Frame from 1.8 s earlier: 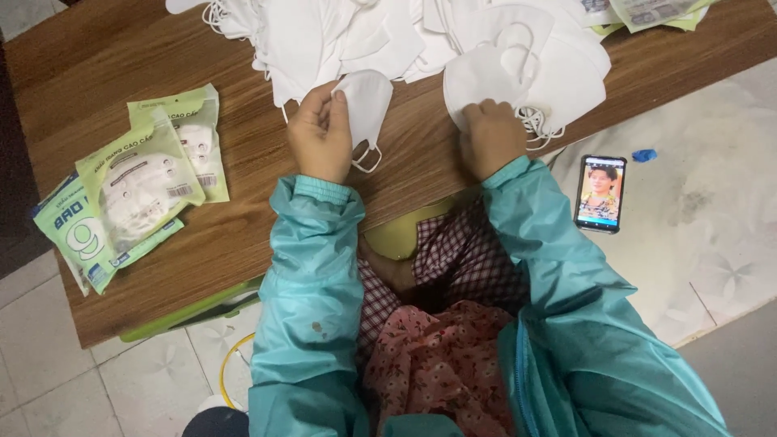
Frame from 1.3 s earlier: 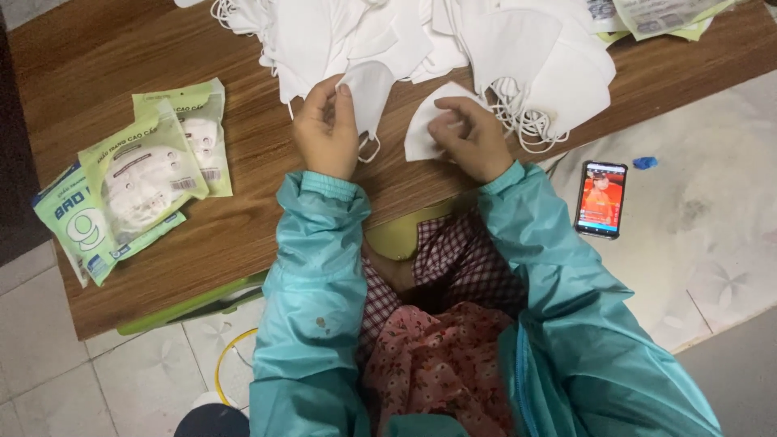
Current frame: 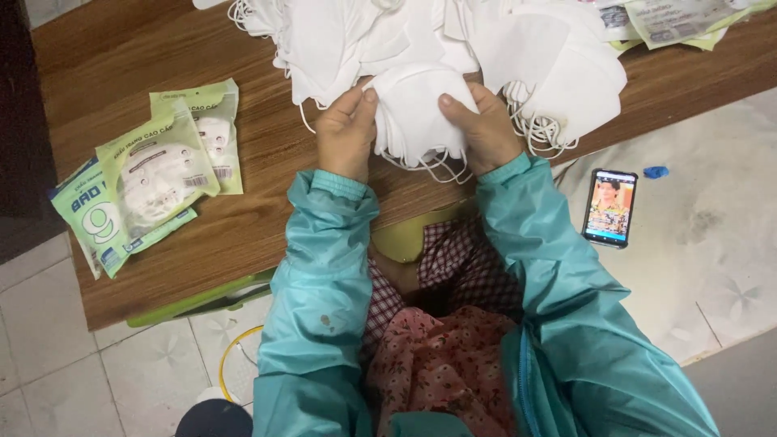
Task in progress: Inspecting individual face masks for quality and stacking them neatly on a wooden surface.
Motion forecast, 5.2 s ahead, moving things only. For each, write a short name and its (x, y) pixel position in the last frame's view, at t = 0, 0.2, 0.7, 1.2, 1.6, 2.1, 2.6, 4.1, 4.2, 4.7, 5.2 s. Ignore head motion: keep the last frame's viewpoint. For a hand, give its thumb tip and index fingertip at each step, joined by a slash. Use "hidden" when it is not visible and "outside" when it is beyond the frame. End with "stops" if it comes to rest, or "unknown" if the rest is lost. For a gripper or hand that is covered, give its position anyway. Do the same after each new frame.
stack of white face masks: (415, 115) (414, 115) (415, 121) (414, 110) (413, 116) (344, 93) (348, 98) (395, 126) (400, 132) (420, 135) (421, 130)
white face mask: (425, 109) (424, 109) (424, 115) (426, 105) (418, 111) (447, 134) (442, 127) hidden hidden hidden hidden
white face mask: hidden hidden hidden hidden hidden hidden hidden (463, 87) (443, 113) (429, 132) hidden
left hand: (373, 94)/(371, 78) (374, 94)/(375, 79) (388, 95)/(392, 84) (371, 91)/(374, 74) (397, 98)/(403, 85) (319, 94)/(268, 47) (346, 99)/(348, 85) (390, 111)/(388, 98) (395, 108)/(395, 94) (399, 107)/(404, 104) (389, 103)/(395, 97)
right hand: (443, 99)/(443, 87) (440, 98)/(442, 88) (430, 105)/(439, 96) (454, 86)/(449, 74) (436, 90)/(435, 88) (473, 112)/(475, 102) (464, 126)/(468, 124) (493, 66)/(502, 53) (467, 91)/(472, 82) (450, 115)/(456, 99) (563, 97)/(601, 60)

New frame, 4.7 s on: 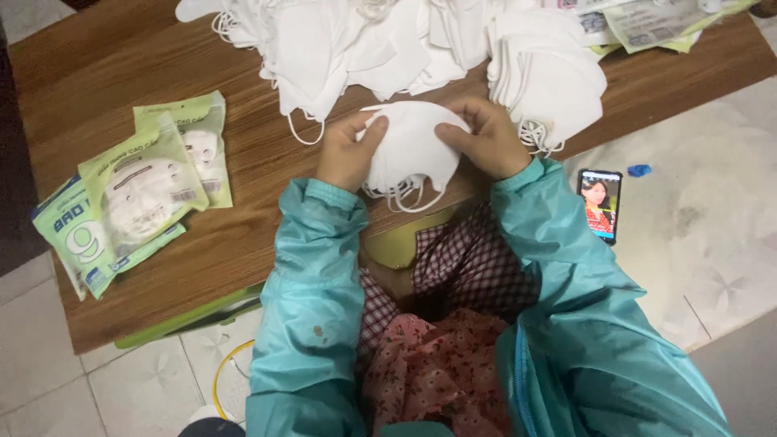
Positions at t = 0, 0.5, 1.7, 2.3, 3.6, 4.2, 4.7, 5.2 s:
stack of white face masks: (407, 146) (408, 141) (402, 149) (411, 146) (411, 151) (407, 146) (413, 161) (423, 148)
white face mask: hidden (547, 93) (438, 147) hidden hidden hidden hidden hidden
left hand: (385, 119)/(390, 115) (375, 115)/(381, 109) (395, 122)/(401, 117) (389, 122)/(396, 114) (398, 126)/(404, 119) (389, 120)/(394, 111) (412, 132)/(404, 109) (414, 123)/(407, 107)
right hand: (435, 125)/(440, 109) (545, 103)/(580, 67) (449, 124)/(448, 110) (527, 86)/(540, 67) (431, 137)/(435, 129) (420, 134)/(426, 98) (420, 137)/(422, 121) (443, 115)/(444, 107)

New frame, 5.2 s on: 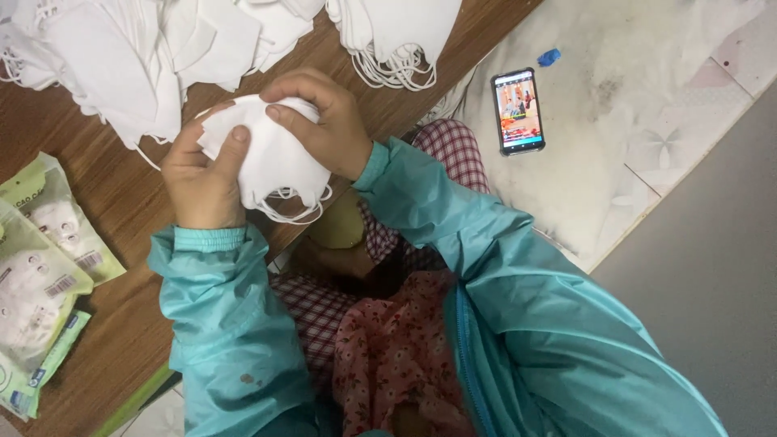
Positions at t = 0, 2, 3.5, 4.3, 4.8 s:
stack of white face masks: (270, 153) (233, 134) (239, 135) (239, 135) (228, 137)
left hand: (244, 128)/(230, 110) (190, 121)/(194, 121) (198, 124)/(202, 131) (197, 123)/(201, 131) (188, 124)/(193, 123)
right hand: (270, 108)/(267, 98) (323, 51)/(323, 27) (334, 89)/(317, 82) (311, 91)/(304, 38) (296, 60)/(293, 53)

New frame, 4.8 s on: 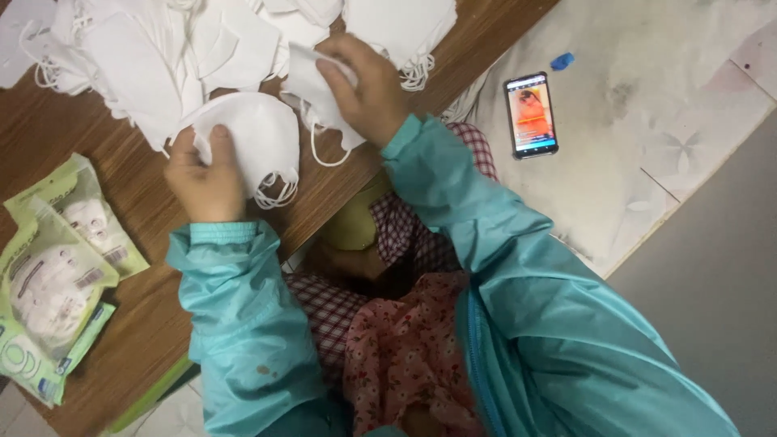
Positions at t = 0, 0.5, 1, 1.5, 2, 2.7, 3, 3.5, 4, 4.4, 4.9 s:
stack of white face masks: (253, 140) (290, 156) (294, 163) (272, 153) (273, 154) (267, 153) (303, 157) (298, 156) (296, 158) (290, 151) (303, 150)
white face mask: (322, 87) (301, 154) hidden hidden hidden hidden hidden hidden hidden hidden hidden
white face mask: hidden (337, 87) (337, 87) (334, 111) (335, 121) (314, 150) (301, 160) hidden hidden hidden hidden
white face mask: hidden hidden hidden hidden hidden hidden hidden hidden (381, 27) (343, 76) (307, 143)
left hand: (216, 127)/(220, 127) (255, 135)/(258, 121) (270, 137)/(275, 131) (239, 130)/(247, 127) (242, 131)/(250, 130) (240, 133)/(201, 93) (255, 133)/(261, 120) (257, 129)/(257, 122) (255, 129)/(255, 123) (251, 126)/(250, 118) (256, 121)/(265, 115)
right hand: (320, 64)/(318, 58) (293, 125)/(296, 120) (283, 124)/(283, 121) (340, 109)/(350, 96) (339, 116)/(345, 89) (316, 119)/(316, 110) (302, 130)/(305, 120) (350, 56)/(350, 46) (393, 36)/outside (369, 59)/(373, 47) (321, 123)/(323, 108)

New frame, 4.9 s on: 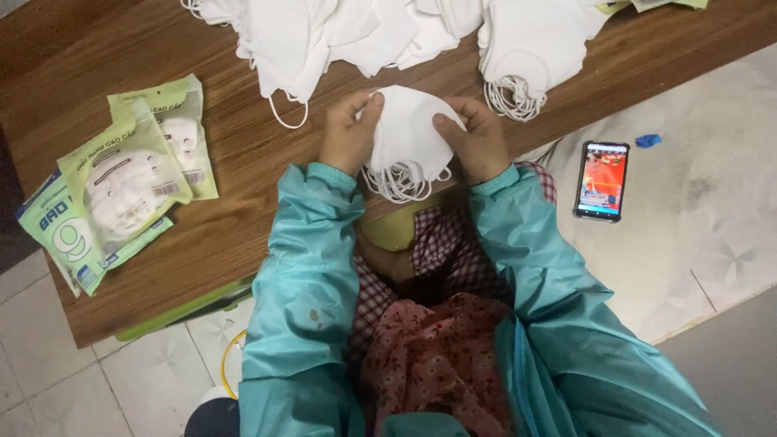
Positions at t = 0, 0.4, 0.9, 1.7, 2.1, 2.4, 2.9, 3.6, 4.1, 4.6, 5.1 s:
stack of white face masks: (407, 134) (407, 133) (410, 131) (407, 129) (410, 126) (338, 77) (345, 74) (354, 94) (392, 123) (399, 130) (377, 113)
small bundle of white face masks: hidden hidden hidden hidden hidden (400, 131) (386, 134) (440, 83) (461, 75) stops
left hand: (378, 95)/(387, 91) (377, 96)/(385, 92) (378, 95)/(385, 96) (374, 96)/(380, 92) (381, 92)/(388, 84) (292, 67)/(300, 68) (298, 66)/(304, 56) (316, 75)/(320, 62) (358, 89)/(363, 76) (379, 103)/(381, 82) (349, 89)/(352, 73)
right hand: (435, 114)/(439, 103) (469, 88)/(475, 72) (521, 63)/(561, 19) (428, 132)/(441, 108) (414, 137)/(429, 111) (420, 121)/(425, 103) (385, 152)/(398, 84) (468, 73)/(467, 64) (429, 108)/(427, 106) (414, 114)/(413, 112) (453, 93)/(483, 42)

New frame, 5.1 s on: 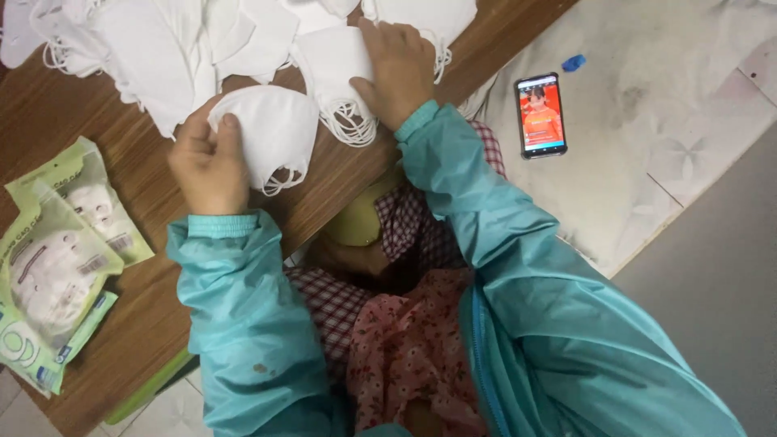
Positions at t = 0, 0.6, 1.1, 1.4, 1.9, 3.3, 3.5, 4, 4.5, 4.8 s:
stack of white face masks: (270, 130) (277, 131) (277, 135) (279, 136) (276, 135) (280, 136) (285, 122) (275, 125) stops
left hand: (227, 116)/(225, 98) (238, 118)/(233, 96) (240, 119)/(236, 100) (241, 119)/(236, 101) (240, 119)/(235, 101) (235, 110)/(238, 92) (254, 109)/(215, 70) (260, 119)/(265, 107) stops
right hand: (352, 81)/(360, 19) (355, 79)/(357, 18) (353, 82)/(355, 24) (354, 80)/(357, 22) (353, 74)/(355, 57) (297, 147)/(290, 94) (298, 131)/(297, 90) (306, 113)/(309, 69) (359, 81)/(364, 30) (359, 80)/(360, 38)

